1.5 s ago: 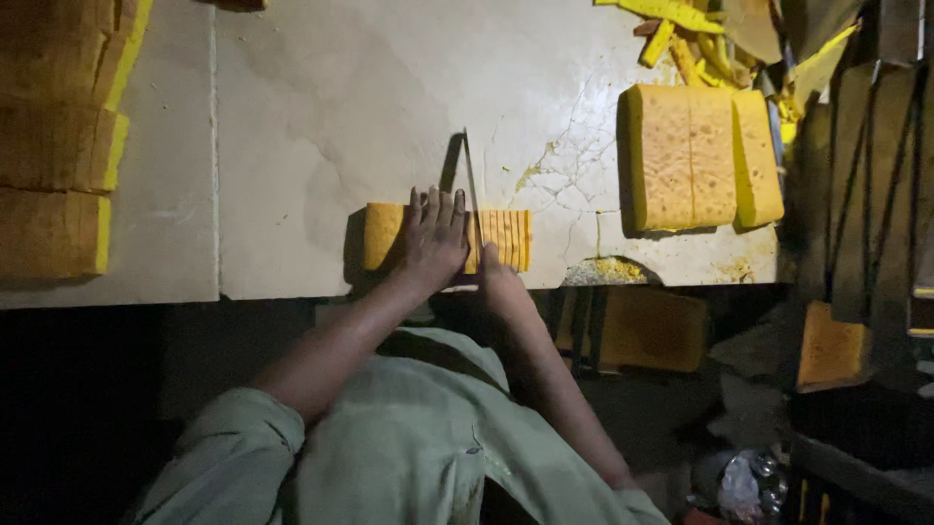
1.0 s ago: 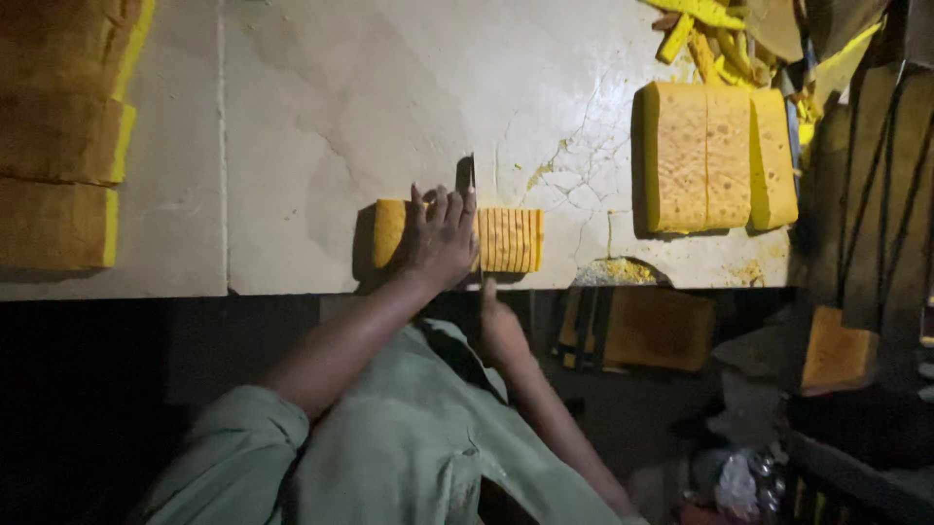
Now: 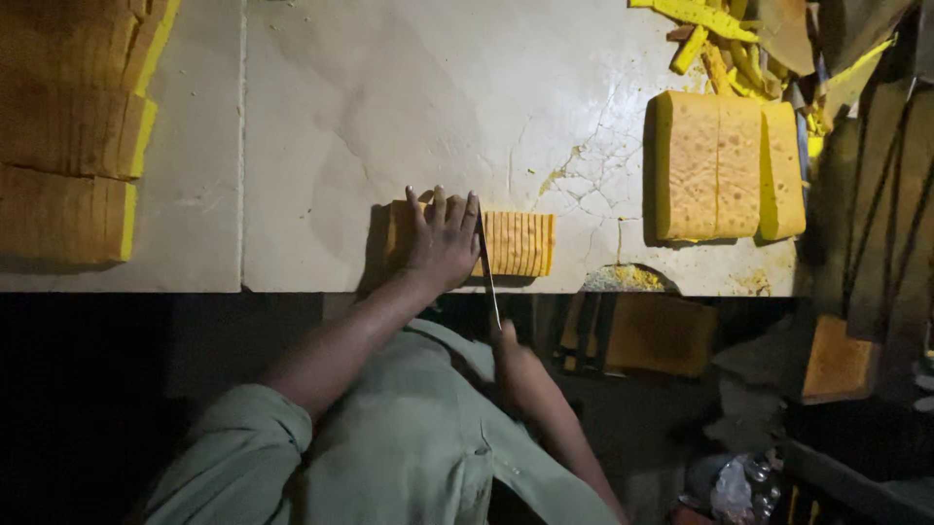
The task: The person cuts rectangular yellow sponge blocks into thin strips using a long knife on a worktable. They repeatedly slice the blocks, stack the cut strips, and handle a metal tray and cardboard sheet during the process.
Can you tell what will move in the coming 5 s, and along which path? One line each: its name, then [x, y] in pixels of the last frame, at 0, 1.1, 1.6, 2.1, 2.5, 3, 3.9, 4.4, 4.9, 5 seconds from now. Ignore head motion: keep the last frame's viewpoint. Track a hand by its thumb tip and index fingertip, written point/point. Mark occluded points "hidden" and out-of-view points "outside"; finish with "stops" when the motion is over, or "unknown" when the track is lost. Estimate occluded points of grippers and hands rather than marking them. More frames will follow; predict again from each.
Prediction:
long knife: [489, 277] [470, 200] [471, 206] [467, 237] [463, 237] [461, 201] [464, 283] [450, 202] [452, 204] [448, 188]
left hand: [475, 237]/[468, 194] [467, 235]/[460, 191] [462, 234]/[456, 191] [463, 231]/[455, 187] [452, 231]/[449, 195] [453, 232]/[450, 201] [447, 238]/[444, 199] stops
right hand: [474, 357]/[502, 310] [480, 272]/[464, 288] [452, 289]/[465, 276] [467, 314]/[477, 286] [473, 291]/[458, 307] [478, 256]/[448, 281] [453, 375]/[475, 321] [436, 289]/[457, 279] [455, 262]/[436, 274] [459, 249]/[432, 270]

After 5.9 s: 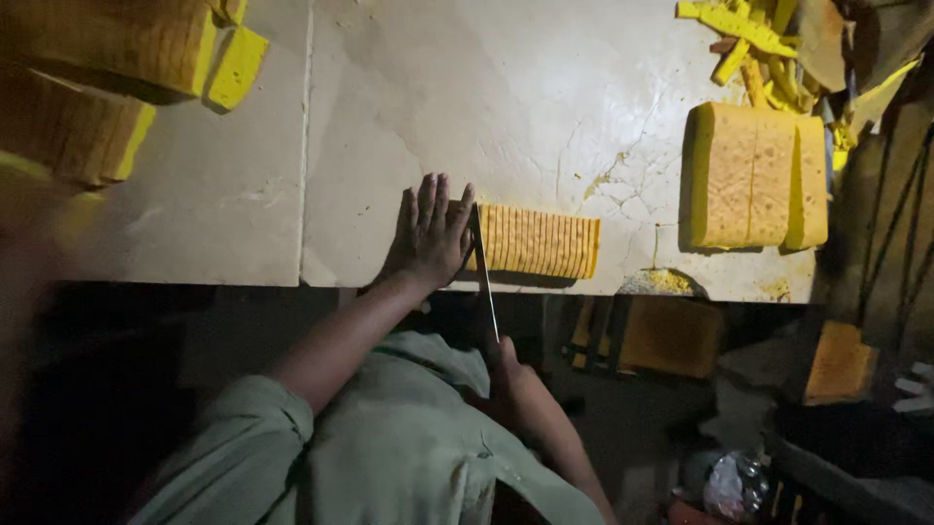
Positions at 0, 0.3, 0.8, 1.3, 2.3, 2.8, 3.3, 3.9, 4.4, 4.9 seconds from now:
long knife: [485, 280] [474, 215] [464, 269] [472, 276] [460, 191] [447, 222] [572, 240] [583, 229] [524, 130] [441, 4]
yellow sponge block: [517, 241] [516, 242] [511, 247] [517, 247] [516, 240] [514, 240] [515, 238] [504, 319] [432, 177] [313, 37]
yellow sponge end strip: hidden hidden hidden hidden hidden hidden [420, 213] [546, 109] outside outside
left hand: [467, 231]/[465, 187] [465, 231]/[463, 190] [461, 237]/[456, 190] [456, 238]/[455, 191] [443, 225]/[438, 198] [441, 224]/[433, 183] [435, 228]/[416, 211] [548, 299]/[559, 263] [362, 202]/[356, 150] [292, 93]/[226, 10]
right hand: [470, 371]/[486, 326] [469, 283]/[462, 284] [455, 355]/[474, 306] [463, 361]/[478, 314] [432, 293]/[457, 278] [437, 291]/[444, 289] [531, 331]/[557, 291] [588, 319]/[597, 303] [510, 219]/[514, 201] [429, 121]/[435, 103]

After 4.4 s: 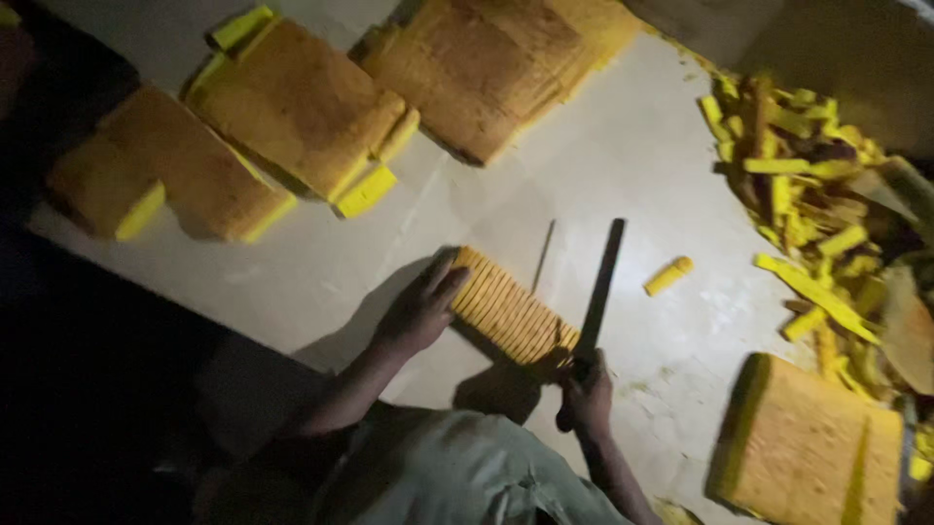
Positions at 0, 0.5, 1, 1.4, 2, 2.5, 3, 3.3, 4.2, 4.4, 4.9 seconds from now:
long knife: [600, 299] [563, 190] [579, 288] [700, 353] [744, 477] [788, 438] [619, 385] [592, 418] [595, 473] [602, 415] [594, 475]
yellow sponge block: [514, 312] [465, 186] [460, 177] stops
yellow sponge block: [766, 435] [766, 435] [766, 435] [766, 435] [766, 435] [721, 391] [520, 355] [525, 374] [543, 402] [546, 400] [527, 387]
yellow sponge end strip: hidden hidden hidden hidden hidden hidden hidden hidden hidden [621, 432] [704, 340]
left hand: [447, 310]/[462, 270] [432, 215]/[418, 156] [417, 274]/[406, 225] [505, 396]/[506, 345] [681, 338]/[707, 311] [737, 356]/[754, 324] [503, 375]/[506, 317] [559, 431]/[602, 374] [608, 437]/[621, 396] [605, 437]/[621, 396] [605, 394]/[623, 371]
right hand: [565, 370]/[573, 354] [524, 266]/[534, 255] [597, 359]/[595, 348] [660, 427]/[664, 423] [684, 511]/[696, 510] [711, 461]/[722, 457] [584, 446]/[595, 432] [566, 491]/[583, 474] outside [570, 498]/[593, 475] outside

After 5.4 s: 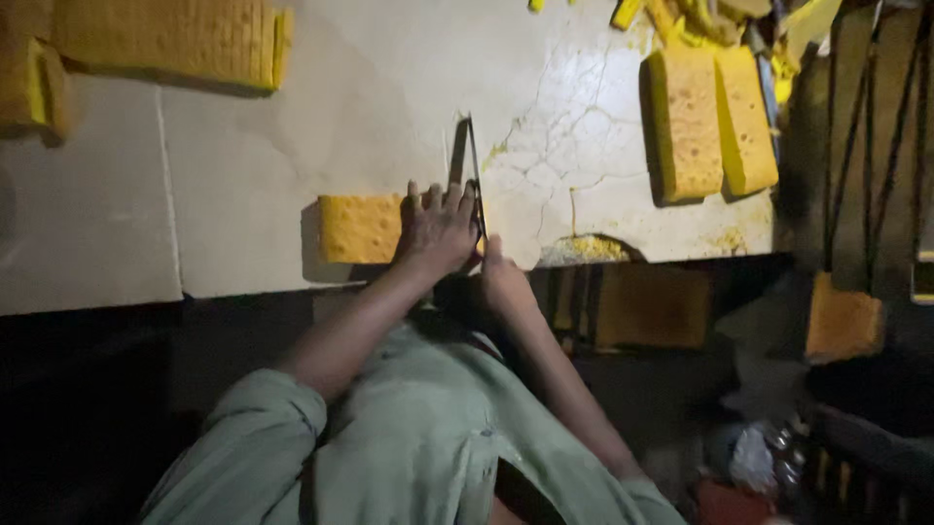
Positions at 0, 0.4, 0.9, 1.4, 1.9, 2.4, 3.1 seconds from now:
long knife: [477, 187] [482, 206] [490, 262] [489, 245] [472, 176] [473, 198] [469, 181]
yellow sponge block: [400, 229] [405, 225] [409, 227] [412, 223] [414, 226] stops
right hand: [471, 279]/[498, 249] [489, 292]/[500, 263] [489, 341]/[502, 300] [482, 325]/[501, 281] [489, 249]/[484, 263] [475, 282]/[488, 253] [477, 258]/[489, 244]

